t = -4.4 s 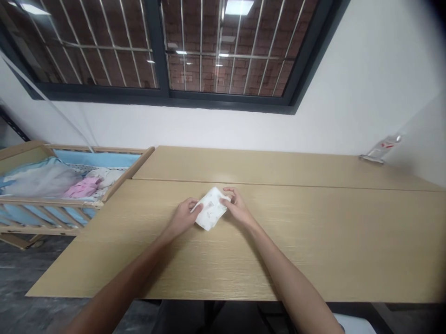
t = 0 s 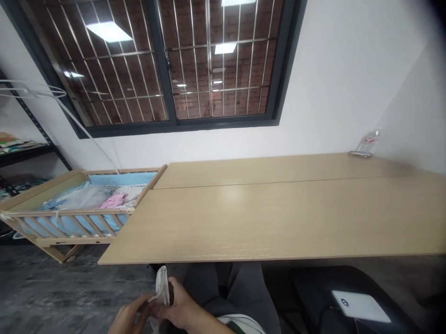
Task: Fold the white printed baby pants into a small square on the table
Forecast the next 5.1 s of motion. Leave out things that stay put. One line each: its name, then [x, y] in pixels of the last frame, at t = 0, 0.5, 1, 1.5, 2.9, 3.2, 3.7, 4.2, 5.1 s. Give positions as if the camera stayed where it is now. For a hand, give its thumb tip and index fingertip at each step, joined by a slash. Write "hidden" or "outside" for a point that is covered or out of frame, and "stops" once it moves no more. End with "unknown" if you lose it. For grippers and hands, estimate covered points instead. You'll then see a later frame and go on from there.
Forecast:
white printed baby pants: [161, 292] [124, 313] [171, 256] [212, 227] [214, 220] [213, 218] [199, 218] [198, 225] [195, 219]
right hand: [152, 312]/[159, 288] [165, 299]/[164, 294] [209, 228]/[203, 221] [234, 192]/[232, 192] [226, 188]/[229, 187] [225, 184]/[227, 183] [202, 181]/[203, 179] [194, 188]/[194, 187] [187, 228]/[180, 218]

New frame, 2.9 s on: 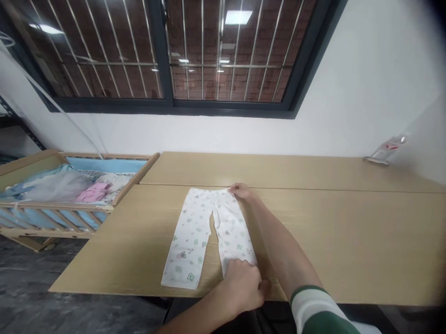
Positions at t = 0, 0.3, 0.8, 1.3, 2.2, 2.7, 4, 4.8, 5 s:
white printed baby pants: [209, 232] [208, 232] [191, 233] [190, 239] [185, 238] [185, 238] [199, 251] [205, 224] [205, 225]
left hand: [270, 283]/[260, 285] [257, 271]/[253, 289] [193, 269]/[194, 297] [164, 275]/[159, 299] [198, 305]/[191, 278] [191, 303]/[191, 278] [177, 310]/[195, 305] [197, 198]/[199, 200] [197, 204]/[198, 199]
right hand: [227, 190]/[230, 190] [226, 187]/[229, 185] [199, 180]/[200, 177] [188, 188]/[188, 186] [174, 247]/[166, 230] [188, 196]/[187, 186] [217, 304]/[198, 299] [212, 201]/[211, 200] [212, 201]/[211, 199]

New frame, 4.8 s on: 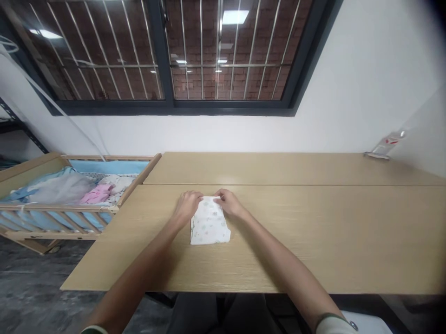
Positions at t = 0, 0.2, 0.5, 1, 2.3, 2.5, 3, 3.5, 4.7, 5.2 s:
white printed baby pants: [210, 222] [210, 222] [208, 219] [208, 219] [209, 206] [209, 206] [210, 204] [210, 204] [213, 209] [216, 208]
left hand: [201, 196]/[203, 198] [201, 202]/[202, 197] [219, 253]/[210, 235] [216, 259]/[212, 239] [204, 201]/[201, 194] [201, 200]/[200, 194] [214, 208]/[209, 191] [213, 212]/[205, 196] [204, 202]/[205, 204] [211, 208]/[207, 202]
right hand: [216, 199]/[215, 198] [216, 199]/[215, 197] [202, 227]/[194, 211] [203, 220]/[195, 208] [219, 203]/[220, 199] [219, 201]/[222, 197] [212, 208]/[209, 194] [214, 209]/[214, 196] [219, 199]/[221, 195] [223, 197]/[230, 191]

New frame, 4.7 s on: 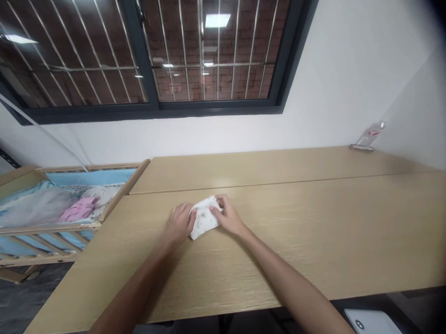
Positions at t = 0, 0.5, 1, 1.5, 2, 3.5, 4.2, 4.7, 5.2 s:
white printed baby pants: [205, 217] [209, 215] [209, 216] [209, 216] [210, 217] hidden outside outside [140, 330]
left hand: [195, 210]/[196, 212] [203, 216]/[199, 209] [209, 226]/[208, 216] [227, 255]/[224, 237] [208, 224]/[206, 221] unknown
right hand: [211, 206]/[213, 201] [216, 203]/[223, 195] [217, 203]/[215, 195] [204, 224]/[196, 216] [216, 204]/[213, 193] unknown

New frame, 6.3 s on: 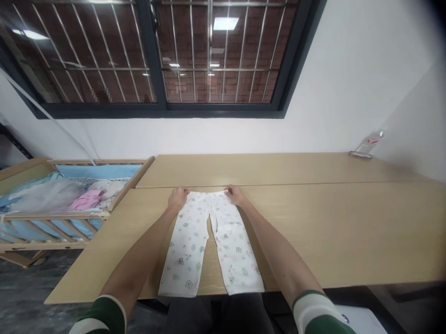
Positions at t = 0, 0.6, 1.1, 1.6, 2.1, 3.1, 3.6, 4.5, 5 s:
white printed baby pants: [210, 238] [210, 234] [208, 234] [190, 236] [176, 242] [175, 235] [175, 235] [175, 235] [201, 251]
left hand: [191, 193]/[188, 190] [250, 250]/[236, 254] [258, 280]/[251, 286] [213, 269]/[218, 291] [167, 280]/[160, 305] [182, 304]/[186, 282] [189, 303]/[188, 281] [185, 290]/[193, 279] [185, 305]/[195, 298]
right hand: [226, 192]/[225, 193] [225, 189]/[226, 191] [225, 191]/[227, 189] [207, 181]/[211, 177] [187, 190]/[185, 186] [170, 275]/[158, 254] [186, 203]/[185, 192] [202, 265]/[198, 258] [224, 295]/[212, 291]

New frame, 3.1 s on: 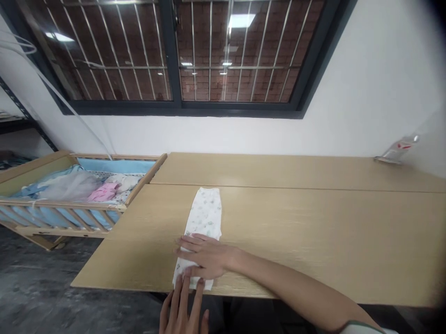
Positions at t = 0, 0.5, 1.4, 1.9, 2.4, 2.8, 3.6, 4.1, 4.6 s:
white printed baby pants: [201, 236] [201, 236] [201, 236] [229, 252] [222, 225] [222, 225] [221, 225] [221, 225] [224, 221]
left hand: [196, 302]/[200, 281] [203, 302]/[202, 280] [202, 289]/[209, 279] [204, 304]/[214, 298] [210, 199]/[209, 201] [218, 211]/[213, 207] [235, 267]/[229, 244] [225, 260]/[224, 243] [209, 232]/[211, 234]
right hand: [186, 272]/[174, 250] [199, 202]/[198, 190] [219, 266]/[214, 258] [244, 299]/[232, 293] [228, 200]/[227, 198] [224, 203]/[225, 200] [212, 228]/[204, 216] [219, 212]/[214, 199] [231, 229]/[223, 219]

